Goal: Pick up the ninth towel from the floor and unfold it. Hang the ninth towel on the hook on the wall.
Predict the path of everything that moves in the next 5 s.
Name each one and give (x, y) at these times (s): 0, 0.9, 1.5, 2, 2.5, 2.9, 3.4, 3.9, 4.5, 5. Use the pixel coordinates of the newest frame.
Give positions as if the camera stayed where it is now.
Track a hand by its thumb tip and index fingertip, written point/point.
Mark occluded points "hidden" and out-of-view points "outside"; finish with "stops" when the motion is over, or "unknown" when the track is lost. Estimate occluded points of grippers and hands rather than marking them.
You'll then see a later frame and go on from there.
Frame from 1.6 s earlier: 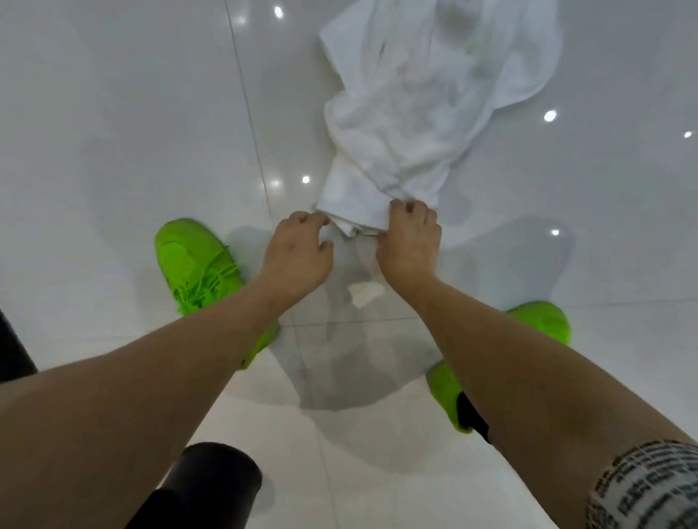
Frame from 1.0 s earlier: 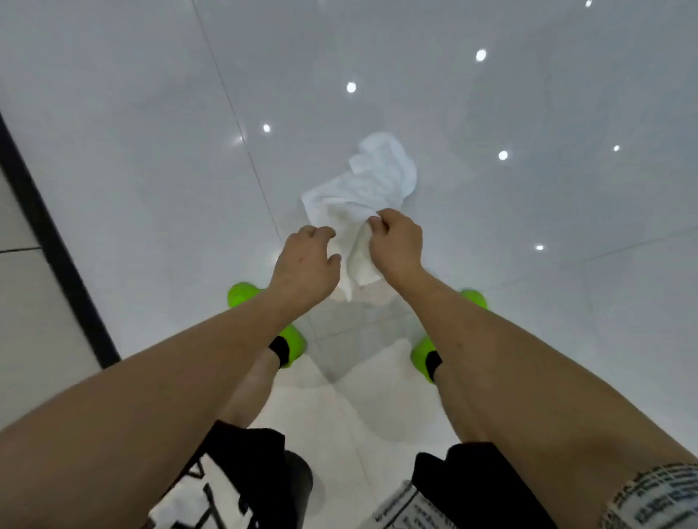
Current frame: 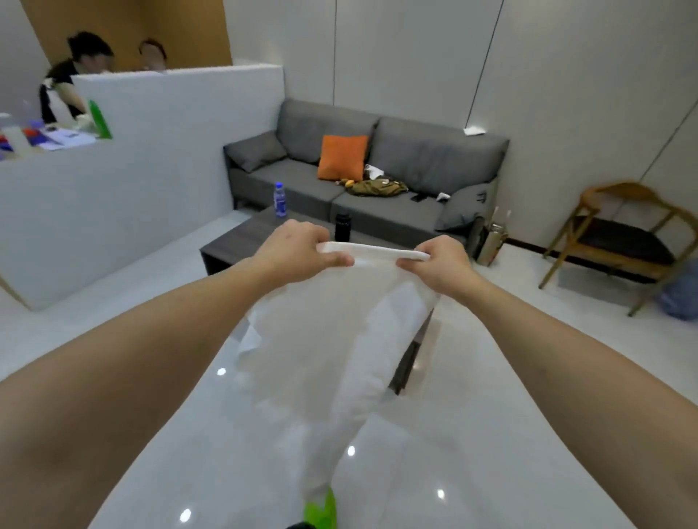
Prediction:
white towel: (327, 344) (343, 177) (342, 163) (389, 234) (412, 263) (383, 269) (373, 279) (378, 284) (437, 270) (478, 323)
left hand: (354, 258)/(318, 261) (303, 114)/(297, 118) (318, 143)/(317, 147) (399, 252)/(399, 258) (401, 271)/(401, 276) (347, 266)/(345, 269) (397, 294)/(389, 296) (414, 305)/(410, 304) (431, 245)/(425, 238) (545, 274)/(568, 311)
right hand: (396, 260)/(406, 270) (370, 116)/(372, 123) (363, 137)/(361, 140) (427, 219)/(423, 224) (425, 233)/(427, 237) (376, 233)/(376, 236) (405, 281)/(402, 283) (422, 291)/(415, 294) (431, 227)/(435, 226) (526, 268)/(494, 255)

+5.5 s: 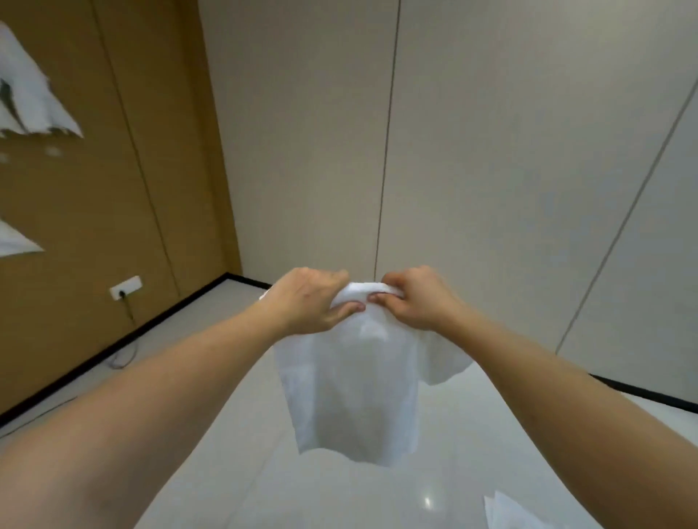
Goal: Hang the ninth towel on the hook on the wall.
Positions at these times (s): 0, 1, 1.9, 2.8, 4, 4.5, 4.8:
white towel: (354, 376) (159, 259) (83, 244) (28, 257) (49, 248) (49, 248) hidden
left hand: (361, 304)/(334, 291) (95, 209)/(82, 200) (31, 174)/(30, 175) outside (21, 180)/(19, 172) (153, 187)/(159, 180) (243, 218)/(254, 211)
right hand: (371, 294)/(392, 300) (111, 201)/(120, 203) (40, 174)/(47, 178) (15, 173)/(8, 166) (38, 188)/(42, 181) (165, 197)/(173, 188) (250, 232)/(264, 224)

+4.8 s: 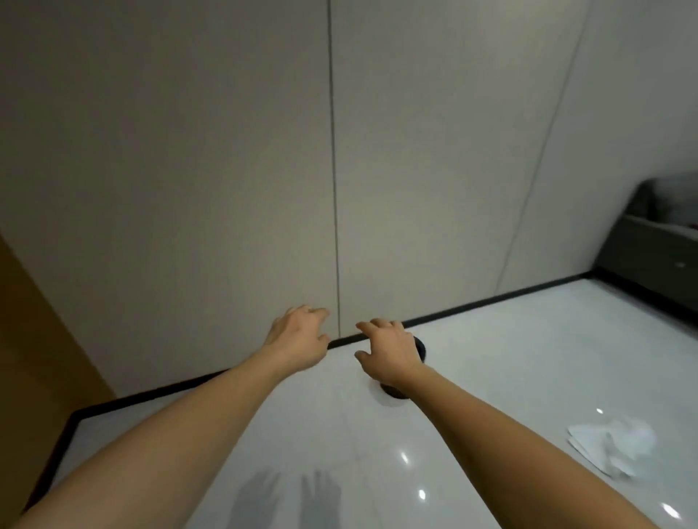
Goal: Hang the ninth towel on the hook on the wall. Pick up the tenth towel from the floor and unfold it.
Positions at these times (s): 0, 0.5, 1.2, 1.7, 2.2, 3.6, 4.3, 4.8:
left hand: (328, 332)/(326, 306) (588, 363)/(587, 349) (653, 357)/(652, 355) (666, 382)/(661, 383) (618, 426)/(615, 427) unknown
right hand: (355, 351)/(358, 321) (599, 394)/(608, 380) (687, 398)/(694, 403) (677, 414)/(677, 422) (639, 469)/(635, 472) unknown

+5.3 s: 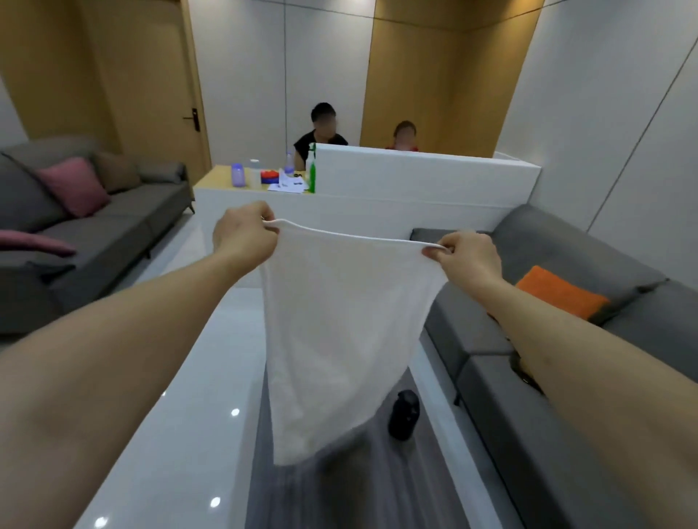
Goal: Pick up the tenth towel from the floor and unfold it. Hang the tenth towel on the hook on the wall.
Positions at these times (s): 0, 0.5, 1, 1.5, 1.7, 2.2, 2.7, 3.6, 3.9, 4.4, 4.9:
white towel: (340, 327) (345, 296) outside outside outside outside outside outside hidden hidden hidden
left hand: (268, 226)/(274, 223) (257, 230)/(261, 227) outside outside outside outside outside outside unknown
right hand: (426, 246)/(435, 258) (443, 250)/(437, 250) outside/(478, 528) outside outside (402, 513)/(398, 507) outside outside unknown

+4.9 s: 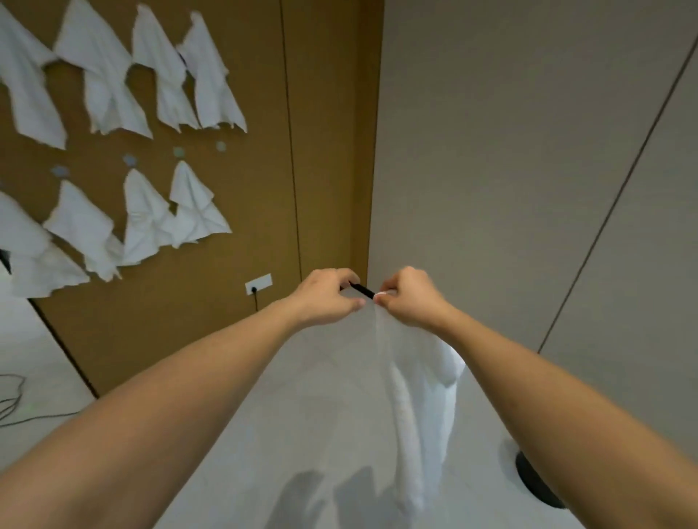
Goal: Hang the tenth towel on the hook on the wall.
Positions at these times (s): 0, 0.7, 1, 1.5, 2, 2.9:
white towel: (421, 398) (293, 232) (279, 215) (261, 189) (231, 175) (235, 188)
left hand: (364, 301)/(360, 281) (284, 204)/(277, 202) (269, 187)/(264, 191) (243, 163)/(244, 165) (207, 153)/(210, 149) (234, 195)/(224, 190)
right hand: (377, 296)/(382, 305) (276, 195)/(283, 200) (270, 184)/(276, 188) (260, 163)/(264, 167) (235, 154)/(230, 150) (238, 187)/(237, 183)

